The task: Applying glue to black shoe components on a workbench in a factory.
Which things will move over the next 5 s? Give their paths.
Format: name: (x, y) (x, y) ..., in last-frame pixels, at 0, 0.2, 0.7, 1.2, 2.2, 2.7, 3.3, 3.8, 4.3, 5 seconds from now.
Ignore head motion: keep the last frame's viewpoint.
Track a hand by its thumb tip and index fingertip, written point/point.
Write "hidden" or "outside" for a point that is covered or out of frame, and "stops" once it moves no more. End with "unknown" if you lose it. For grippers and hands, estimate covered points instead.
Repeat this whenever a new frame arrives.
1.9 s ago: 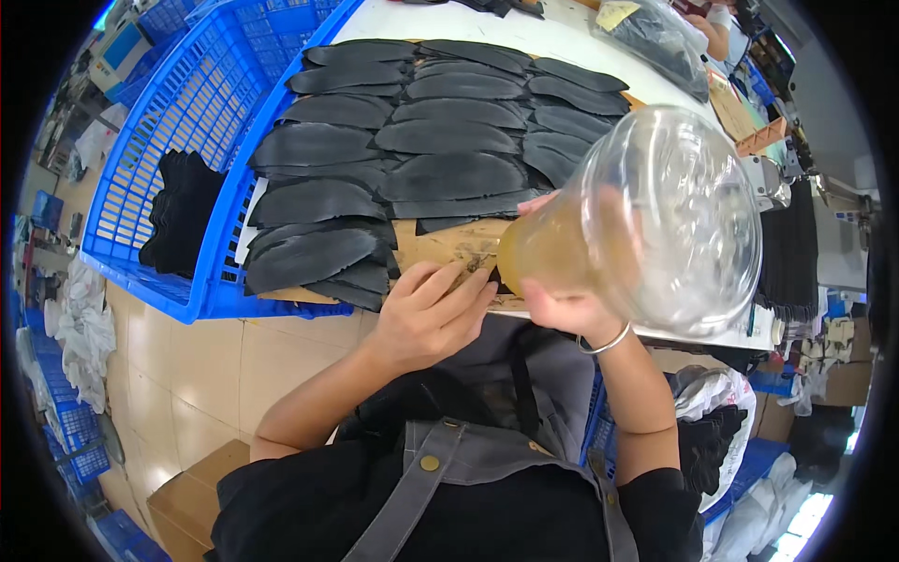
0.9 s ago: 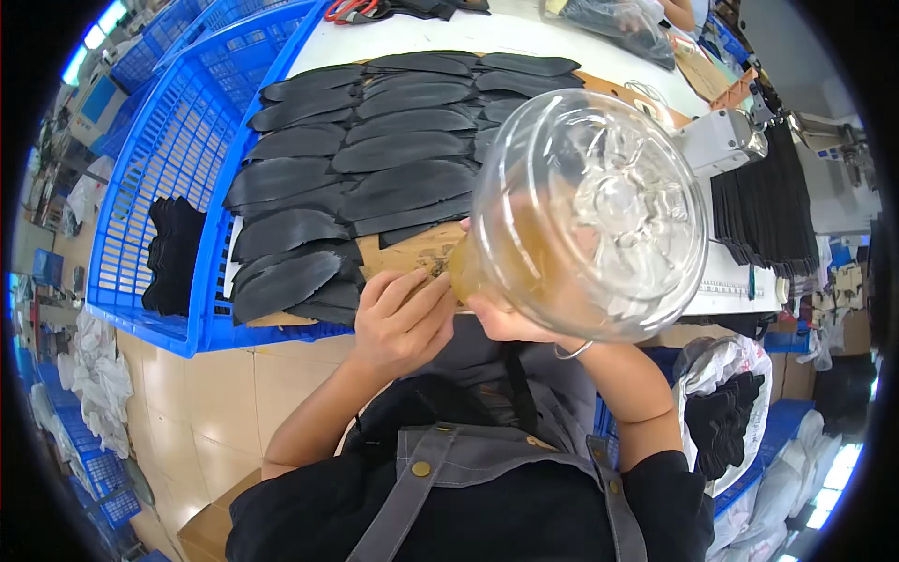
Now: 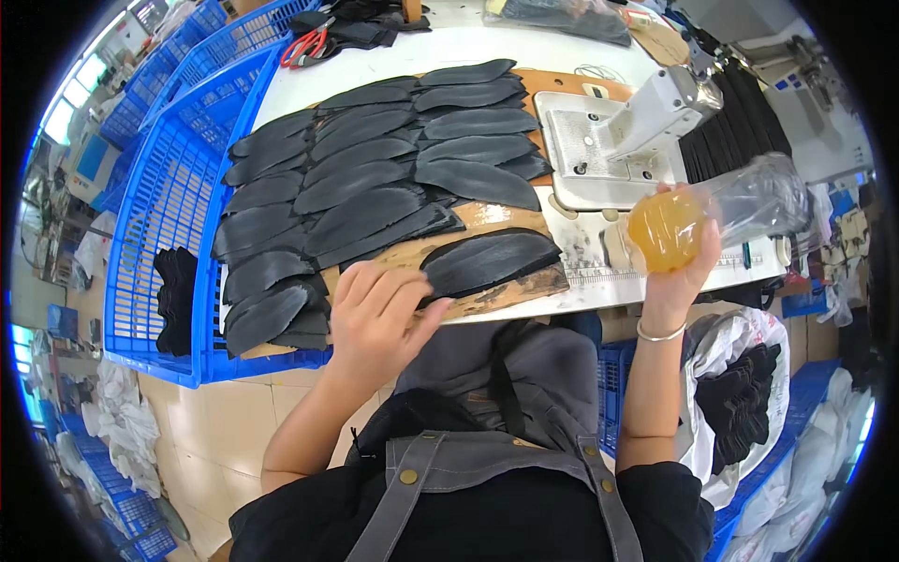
clear plastic bottle of amber glue: (714, 214) (650, 229) (649, 225) (648, 225) (619, 225) (620, 229) (620, 230) (619, 231) (628, 229) (641, 224)
black curved shoe piece: (489, 260) (489, 260) (510, 255) (515, 250) (509, 248) (273, 19) (481, 74) (468, 73) (480, 73) (473, 76)
left hand: (438, 309)/(427, 284) (513, 291)/(507, 221) (527, 287)/(527, 225) (530, 274)/(529, 228) (516, 245)/(500, 229) (291, 23)/(273, 39) (497, 64)/(473, 62) (488, 57)/(466, 61) (505, 56)/(471, 55) (420, 310)/(421, 287)
right hand: (713, 223)/(689, 186) (681, 234)/(645, 202) (667, 234)/(629, 200) (662, 233)/(630, 202) (638, 255)/(588, 210) (637, 266)/(583, 214) (630, 274)/(583, 223) (630, 272)/(582, 218) unknown

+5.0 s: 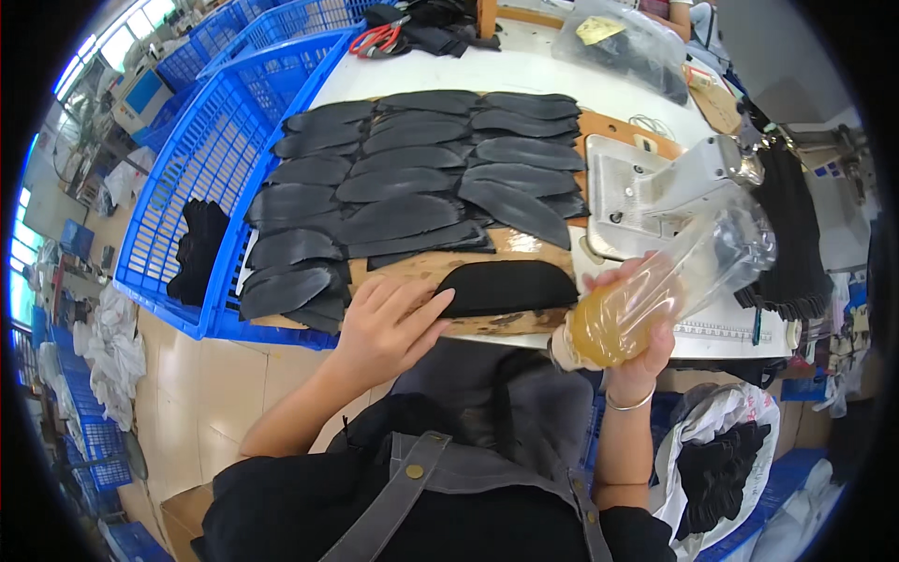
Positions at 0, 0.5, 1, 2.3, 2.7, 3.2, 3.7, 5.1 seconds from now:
clear plastic bottle of amber glue: (663, 284) (534, 273) (607, 220) (710, 263) (679, 295) (678, 296) (675, 304) (640, 237)
left hand: (437, 320)/(444, 299) (431, 335)/(433, 319) (431, 329)/(439, 316) (431, 326)/(433, 316) (535, 328)/(542, 257) (481, 328)/(491, 262) (445, 324)/(448, 288) (479, 327)/(461, 282)
right hand: (661, 322)/(645, 253) (437, 331)/(475, 225) (525, 265)/(579, 203) (643, 269)/(693, 243) (692, 305)/(666, 272) (690, 313)/(665, 267) (678, 325)/(692, 253) (576, 275)/(634, 205)

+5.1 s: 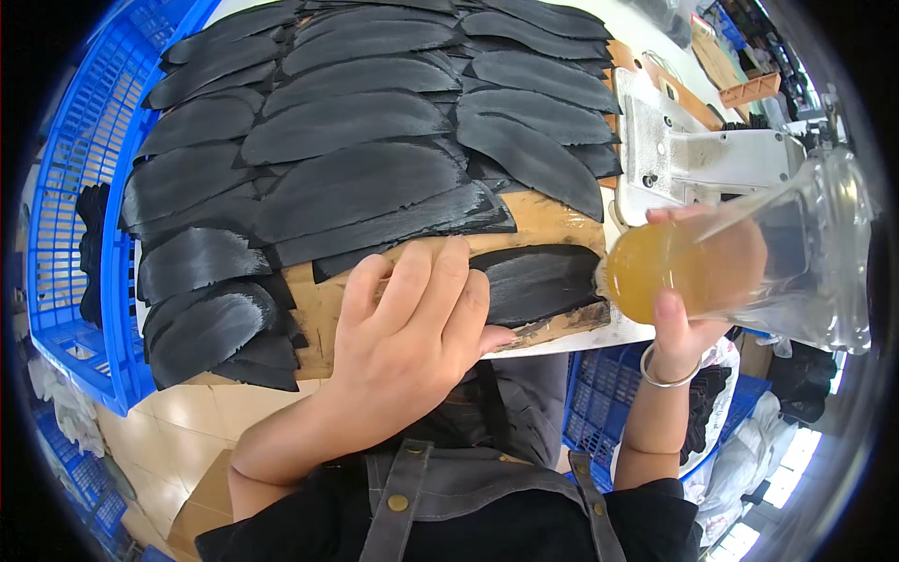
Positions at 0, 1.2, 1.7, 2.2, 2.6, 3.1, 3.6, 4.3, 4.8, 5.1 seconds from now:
clear plastic bottle of amber glue: (737, 260) (703, 277) (683, 273) (679, 268) (675, 270) (674, 271) (704, 285) (645, 337) (725, 256) (771, 341)
black curved shoe piece: (534, 284) (562, 265) (489, 188) outside (570, 50) (568, 48) (548, 54) stops
left hand: (494, 337)/(467, 279) (567, 286)/(560, 251) (499, 222)/(456, 220) outside (565, 69)/(555, 53) (550, 52)/(554, 11) (424, 334)/(443, 311) (435, 347)/(436, 321) (433, 344)/(444, 325) (430, 345)/(432, 325)
right hand: (659, 295)/(717, 199) (723, 301)/(692, 243) (698, 309)/(651, 238) (694, 297)/(647, 234) (684, 308)/(640, 235) (680, 312)/(638, 235) (716, 316)/(678, 235) (484, 376)/(594, 206) (632, 262)/(712, 198) (738, 358)/(777, 260)

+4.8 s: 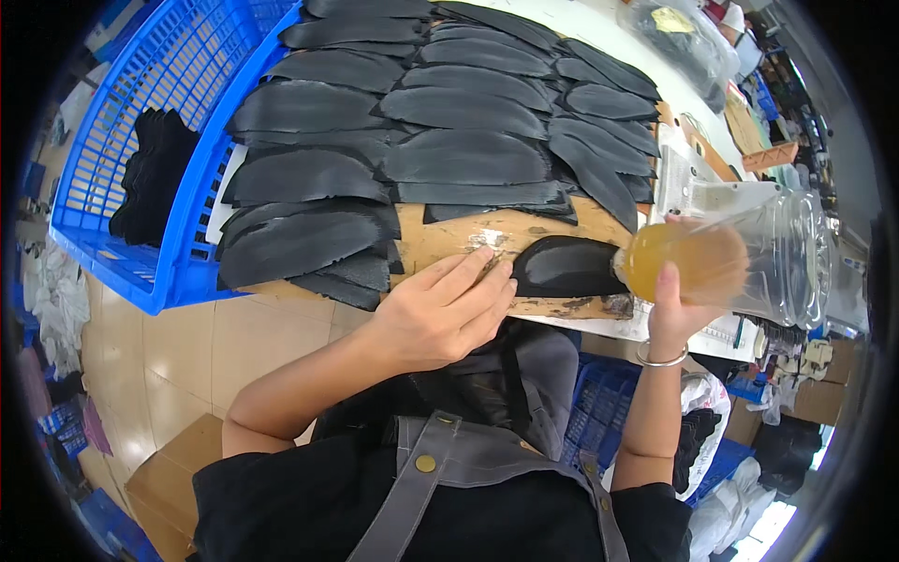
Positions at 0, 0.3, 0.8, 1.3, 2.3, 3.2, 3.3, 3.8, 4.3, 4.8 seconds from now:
clear plastic bottle of amber glue: (723, 261) (759, 321) (684, 318) (760, 308) (734, 219) (710, 230) (702, 231) (685, 193) (761, 246) (758, 314)
left hand: (491, 307)/(508, 289) (490, 307)/(499, 286) (481, 306)/(497, 287) (480, 303)/(499, 284) (491, 318)/(495, 290) (497, 324)/(502, 293) (500, 324)/(504, 292) (498, 318)/(510, 287) (501, 320)/(512, 285) (512, 295)/(515, 274)
right hand: (655, 260)/(716, 220) (734, 324)/(763, 266) (567, 324)/(636, 236) (712, 290)/(759, 272) (666, 235)/(713, 195) (610, 274)/(673, 187) (586, 276)/(653, 183) (568, 262)/(642, 168) (711, 250)/(755, 209) (736, 313)/(760, 276)

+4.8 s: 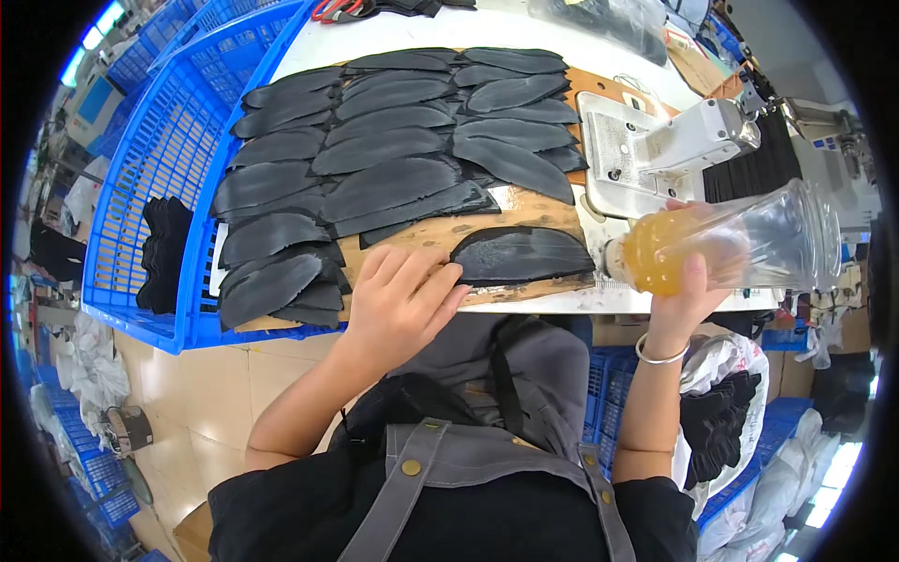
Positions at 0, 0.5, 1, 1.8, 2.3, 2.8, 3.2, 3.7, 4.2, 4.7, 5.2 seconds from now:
clear plastic bottle of amber glue: (723, 246) (530, 130) (743, 234) (676, 247) (679, 247) (653, 244) (649, 241) (657, 243) (664, 246) (588, 195) (606, 168)
black curved shoe piece: (521, 256) (521, 256) (521, 256) (521, 256) (519, 245) (374, 100) (543, 107) (538, 107) (523, 115) stops
left hand: (454, 294)/(446, 274) (453, 301)/(448, 271) (461, 297)/(443, 273) (556, 285)/(575, 230) (551, 252)/(547, 226) (395, 76)/(372, 93) (537, 92)/(524, 90) (527, 114)/(522, 103) (440, 283)/(452, 263) (443, 302)/(447, 278) (443, 302)/(449, 280)
right hand: (689, 251)/(719, 205) (463, 251)/(489, 141) (733, 256)/(725, 188) (701, 251)/(670, 221) (704, 256)/(670, 219) (679, 258)/(629, 217) (673, 259)/(624, 217) unknown

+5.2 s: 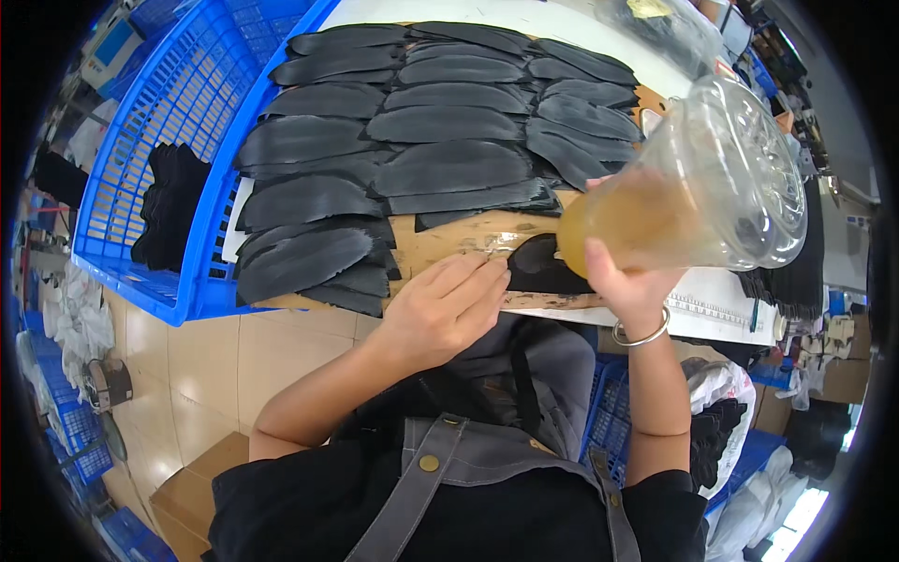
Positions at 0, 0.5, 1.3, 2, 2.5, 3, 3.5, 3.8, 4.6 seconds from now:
clear plastic bottle of amber glue: (681, 200) (753, 285) (745, 280) (707, 279) (704, 287) (698, 280) stops
black curved shoe piece: (541, 264) (541, 264) (541, 264) (585, 269) (583, 267) (498, 87) (591, 145) (597, 143) (598, 143)
left hand: (489, 299)/(503, 278) (481, 296)/(496, 278) (489, 295)/(500, 275) (608, 297)/(627, 267) (607, 274)/(612, 261) (543, 51)/(531, 61) (611, 150)/(604, 142) (619, 161)/(612, 148) (618, 160)/(625, 138)
right hand: (582, 245)/(634, 179) (681, 290)/(733, 227) (683, 294)/(723, 258) (724, 291)/(700, 250) (725, 312)/(690, 255) (712, 306)/(676, 253) stops

